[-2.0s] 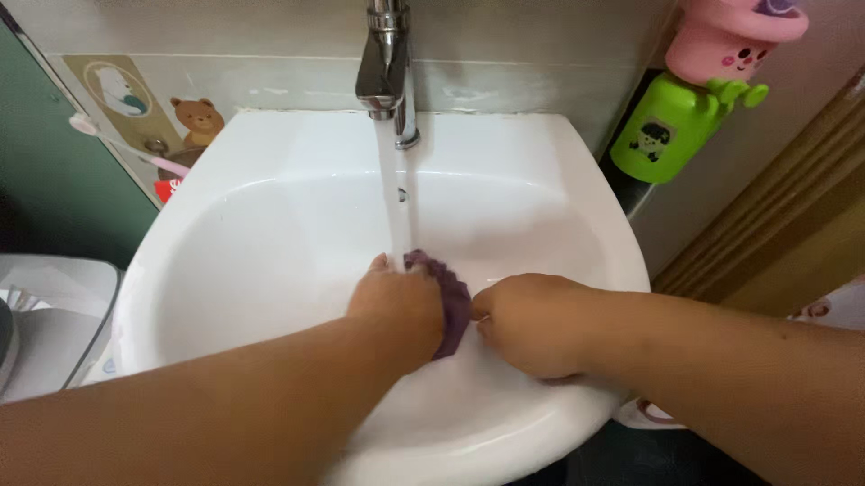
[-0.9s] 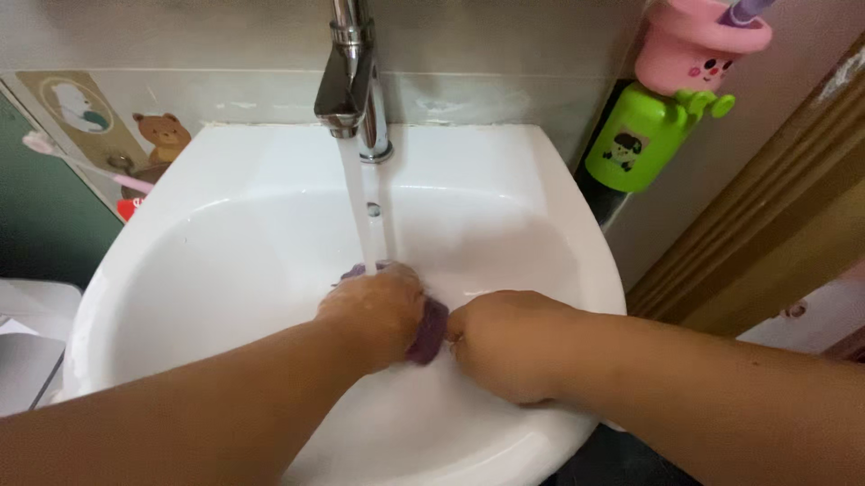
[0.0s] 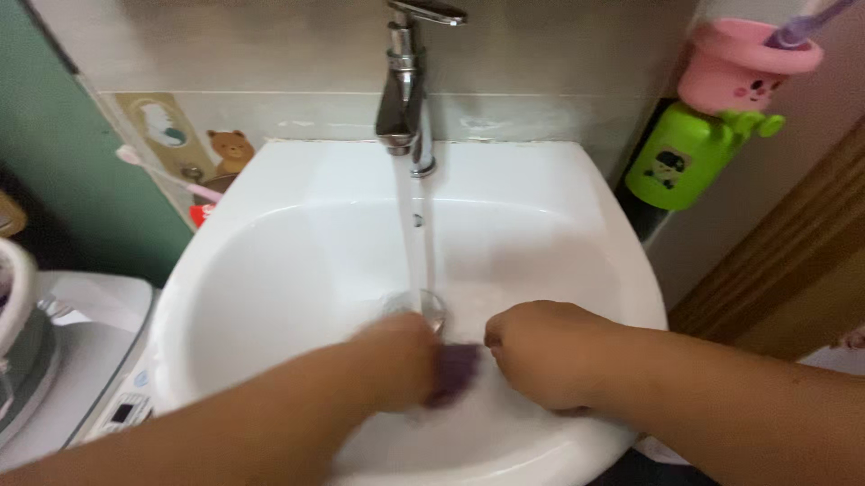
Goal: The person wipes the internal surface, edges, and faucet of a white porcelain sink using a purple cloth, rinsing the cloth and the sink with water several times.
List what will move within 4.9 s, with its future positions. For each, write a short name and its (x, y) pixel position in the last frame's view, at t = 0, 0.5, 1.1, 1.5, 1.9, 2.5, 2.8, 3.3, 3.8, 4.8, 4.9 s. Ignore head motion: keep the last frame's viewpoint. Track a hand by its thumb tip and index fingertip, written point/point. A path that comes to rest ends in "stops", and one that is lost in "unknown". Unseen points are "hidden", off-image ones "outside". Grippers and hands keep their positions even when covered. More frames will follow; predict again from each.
purple cloth: (451, 371) (414, 394) (265, 341) (263, 319) (528, 395) (464, 412) (327, 420) (568, 419) (477, 419) (542, 258) (518, 243)
left hand: (430, 387)/(408, 381) (412, 407)/(390, 412) (392, 381)/(366, 382) (308, 385)/(309, 347) (444, 455)/(435, 438) (419, 451)/(416, 449) (321, 441)/(345, 418) (574, 406)/(592, 411) (457, 405)/(507, 387) (360, 336)/(366, 354) (363, 327)/(369, 343)
right hand: (513, 362)/(498, 367) (480, 396)/(472, 354) (465, 385)/(484, 353) (498, 369)/(535, 374) (467, 332)/(484, 341) (476, 354)/(482, 359) (476, 351)/(481, 359) (484, 286)/(477, 287) (480, 392)/(452, 366) (555, 321)/(539, 241) (537, 298)/(532, 216)

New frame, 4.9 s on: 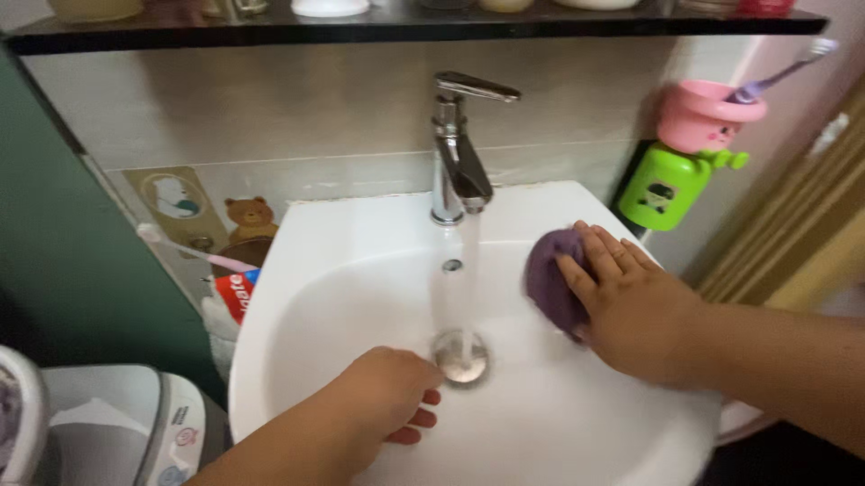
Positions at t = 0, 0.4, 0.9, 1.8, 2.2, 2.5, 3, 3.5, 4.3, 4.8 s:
purple cloth: (557, 281) (475, 249) (462, 230) (412, 260) (401, 252) (432, 238) (346, 272) outside outside outside
left hand: (432, 376)/(434, 390) (480, 298)/(482, 313) (470, 257)/(471, 267) (412, 237)/(398, 215) (408, 229)/(389, 200) (434, 237)/(418, 203) (330, 312)/(344, 239) (387, 457)/(368, 370) (462, 434)/(453, 435) (380, 402)/(391, 351)
right hand: (582, 330)/(566, 257) (503, 286)/(495, 231) (475, 296)/(472, 249) (451, 275)/(443, 286) (457, 283)/(448, 295) (454, 292)/(448, 300) (439, 333)/(438, 347) (477, 468)/(460, 417) (435, 398)/(418, 456) (414, 419)/outside

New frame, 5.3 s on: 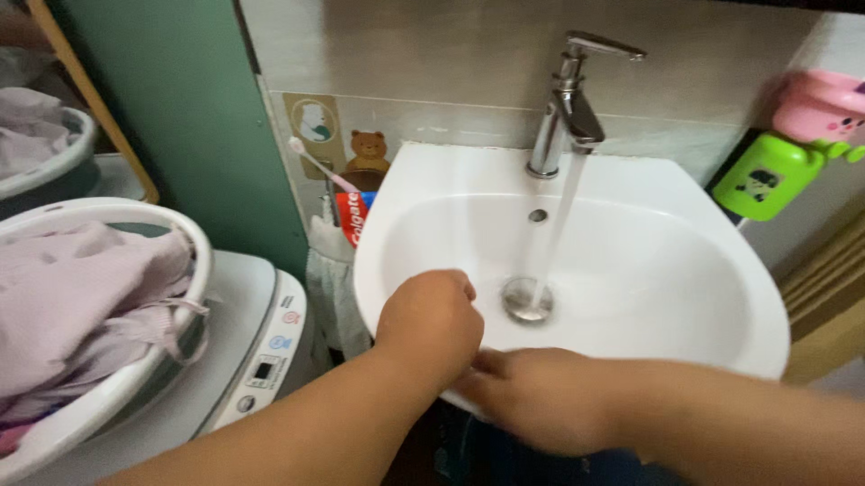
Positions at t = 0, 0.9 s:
left hand: (458, 310)/(466, 303) (481, 327)/(478, 327)
right hand: (470, 393)/(475, 391) (549, 387)/(557, 401)

